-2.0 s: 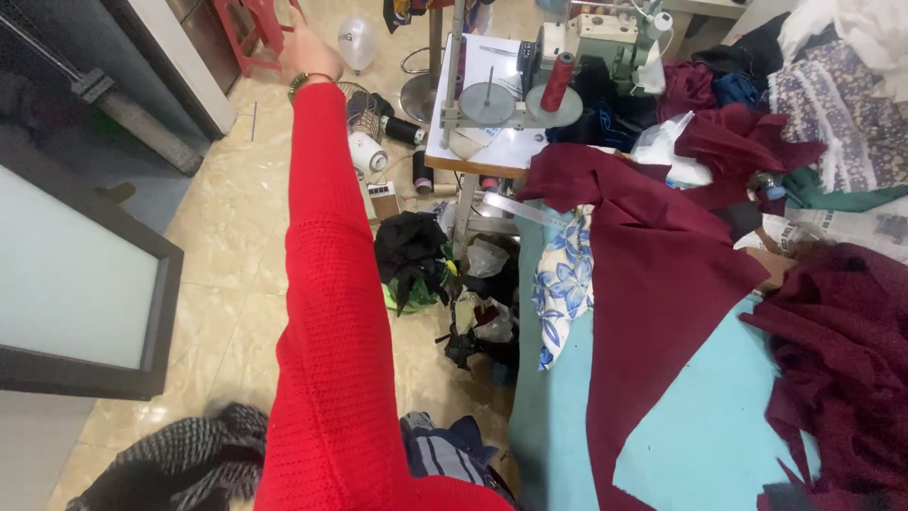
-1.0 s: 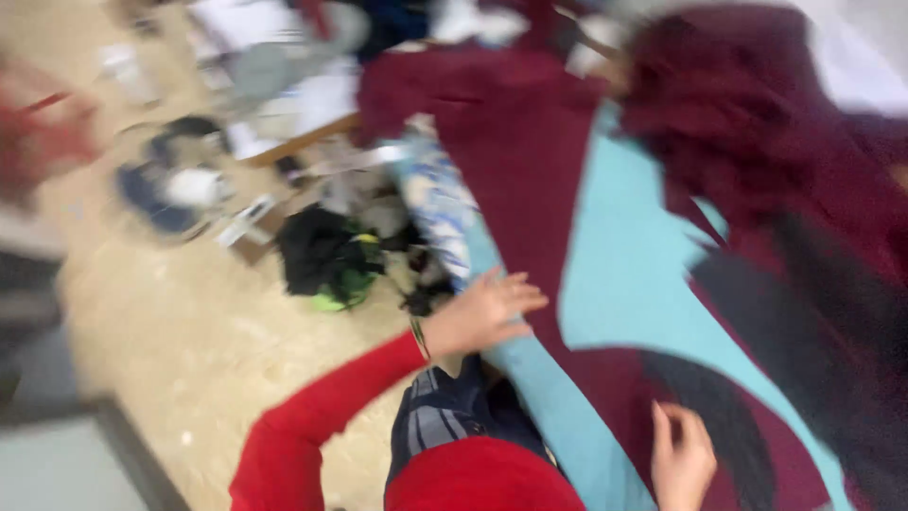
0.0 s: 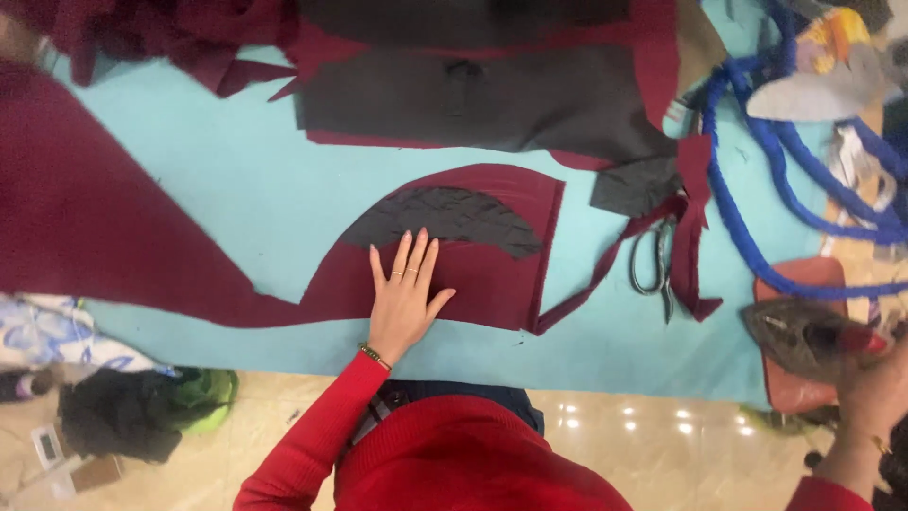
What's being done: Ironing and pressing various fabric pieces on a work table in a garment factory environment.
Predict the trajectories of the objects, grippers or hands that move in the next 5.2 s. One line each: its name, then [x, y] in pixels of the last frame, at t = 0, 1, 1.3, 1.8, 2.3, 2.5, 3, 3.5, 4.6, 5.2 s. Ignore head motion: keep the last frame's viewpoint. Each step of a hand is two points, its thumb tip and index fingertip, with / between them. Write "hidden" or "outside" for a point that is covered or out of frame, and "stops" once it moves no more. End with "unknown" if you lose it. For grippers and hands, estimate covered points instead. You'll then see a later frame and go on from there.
steam iron with blue hose: [820, 341] [462, 251] [408, 226] [406, 215] [397, 211] [392, 210] [382, 216] [409, 219] [605, 397] [620, 411]
left hand: [455, 288]/[435, 240] [407, 282]/[381, 241] [408, 281]/[381, 240] [411, 286]/[388, 245] [396, 272]/[366, 234] [397, 274]/[369, 237] [398, 273]/[374, 239] [399, 272]/[375, 238] [458, 260]/[454, 208] [475, 345]/[499, 290]
right hand: [855, 344]/[897, 318] [478, 245]/[490, 196] [419, 218]/[441, 192] [418, 222]/[432, 196] [413, 229]/[425, 195] [412, 230]/[426, 195] [406, 226]/[422, 191] [418, 202]/[439, 181] [593, 388]/[619, 380] [611, 397]/[630, 392]

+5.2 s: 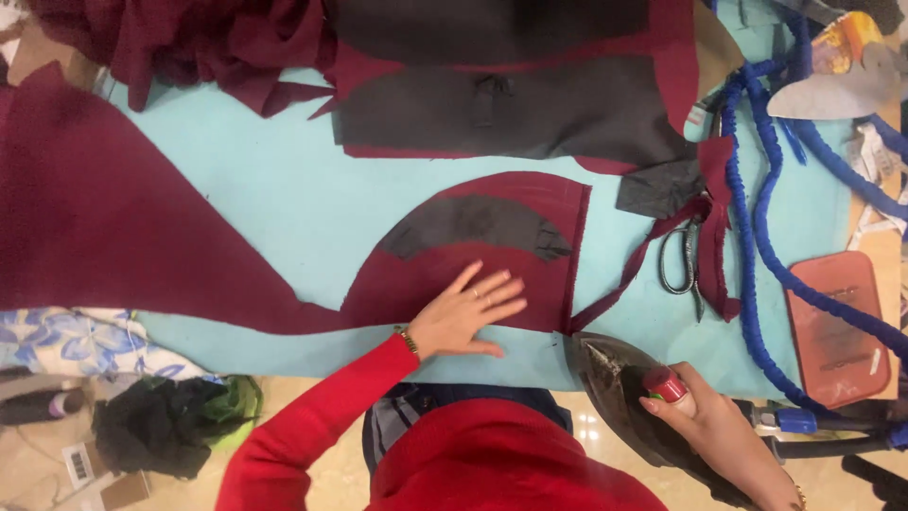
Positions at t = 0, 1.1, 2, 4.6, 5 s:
steam iron with blue hose: [655, 407] [837, 364] hidden [838, 335] [838, 335]
blue and white floral cloth: [78, 345] [78, 345] [78, 345] outside [166, 295]
left hand: [505, 349]/[526, 295] [550, 320]/[559, 267] [510, 251]/[485, 207] outside [380, 375]/[419, 306]
right hand: [643, 396]/[661, 392] [897, 329]/[899, 365] unknown

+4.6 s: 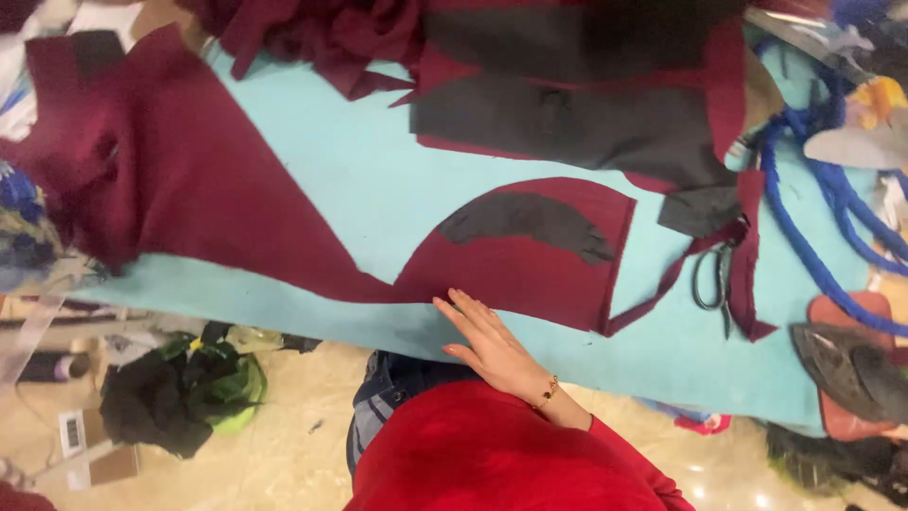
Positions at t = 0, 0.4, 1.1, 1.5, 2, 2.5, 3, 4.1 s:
blue and white floral cloth: [23, 234] [269, 241] [456, 300] [426, 298] [472, 323] outside outside [595, 405]
left hand: [95, 203]/[98, 158] [467, 326]/[502, 272] [568, 313]/[578, 311] [558, 312]/[565, 302] [605, 325]/[585, 341] outside outside [396, 332]/[411, 335]
right hand: [445, 348]/[437, 300] [472, 360]/[497, 282] [665, 356]/[653, 368] [612, 344]/[624, 358] [648, 448]/[651, 454] outside outside [853, 459]/[841, 466]

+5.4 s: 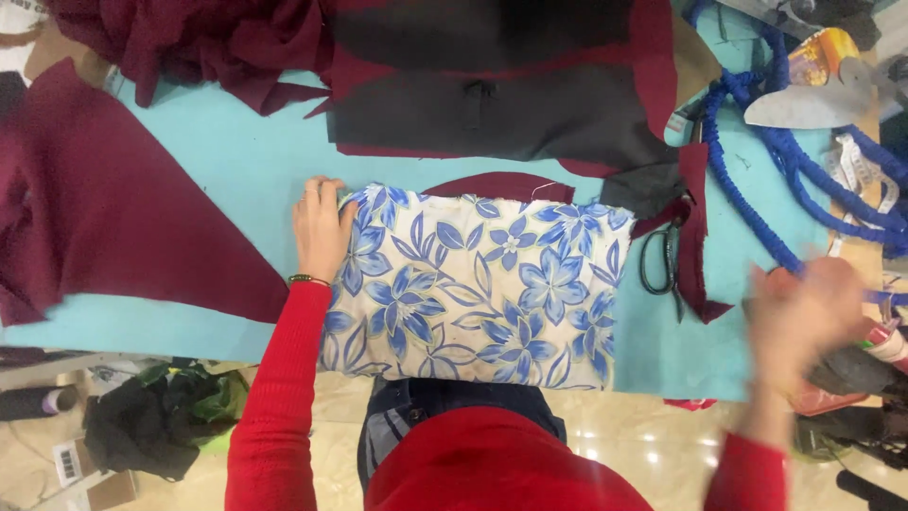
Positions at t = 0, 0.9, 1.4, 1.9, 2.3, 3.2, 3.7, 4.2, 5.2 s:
steam iron with blue hose: [848, 355] [675, 313] [512, 232] [512, 228] [514, 226] [503, 236] [458, 215] [462, 216] [531, 248]
blue and white floral cloth: [475, 288] [453, 293] [453, 293] [453, 293] [453, 293] [453, 293] [453, 293] [453, 293] [472, 307]
left hand: [351, 201]/[341, 190] [479, 264]/[462, 216] [461, 250]/[428, 211] [476, 280]/[450, 238] [471, 282]/[449, 243] [424, 276]/[398, 244] [376, 267]/[340, 243] [345, 238]/[311, 216] [419, 309]/[420, 307]
right hand: [753, 276]/[812, 260] [663, 295]/[706, 235] [489, 224]/[522, 205] [486, 223]/[513, 206] [486, 213]/[518, 204] [484, 240]/[513, 215] [424, 202]/[457, 189] [427, 198]/[462, 182] [514, 253]/[539, 228]

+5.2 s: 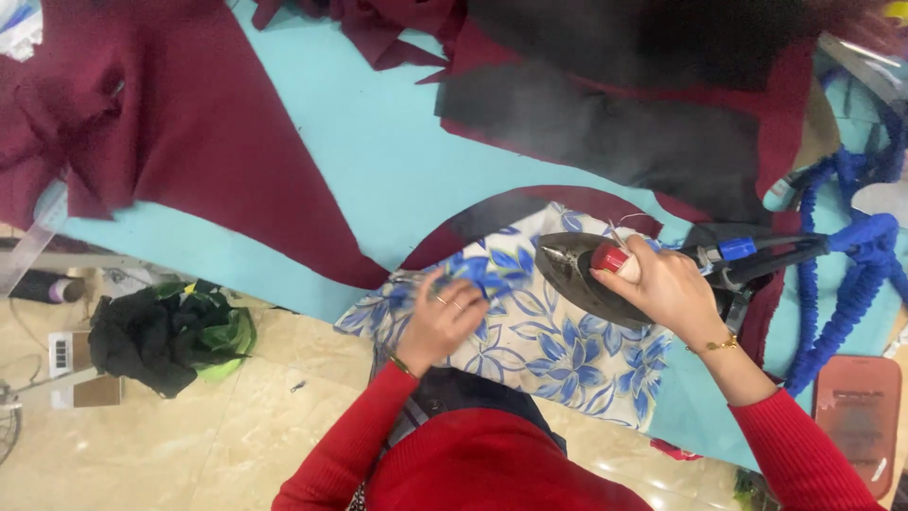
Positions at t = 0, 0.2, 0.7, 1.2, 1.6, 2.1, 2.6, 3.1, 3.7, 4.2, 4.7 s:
steam iron with blue hose: [617, 278] [618, 278] [597, 274] [541, 246] [493, 224] [487, 227] [498, 240] [496, 233] [501, 234] stops
left hand: [482, 306]/[483, 304] [481, 311]/[483, 310] [439, 214]/[435, 208] [427, 194]/[420, 169] [411, 203]/[398, 177] [401, 235]/[387, 209] [443, 315]/[449, 303] [463, 319]/[467, 309] [459, 339]/[467, 323] [468, 347]/[480, 324] [489, 350]/[500, 320]
right hand: [597, 278]/[626, 259] [596, 278]/[627, 259] [585, 270]/[618, 254] [510, 239]/[543, 222] [449, 201]/[485, 192] [452, 213]/[484, 199] [459, 233]/[502, 206] [450, 227]/[498, 202] [456, 246]/[497, 214] [454, 228]/[499, 200] [456, 240]/[494, 200]

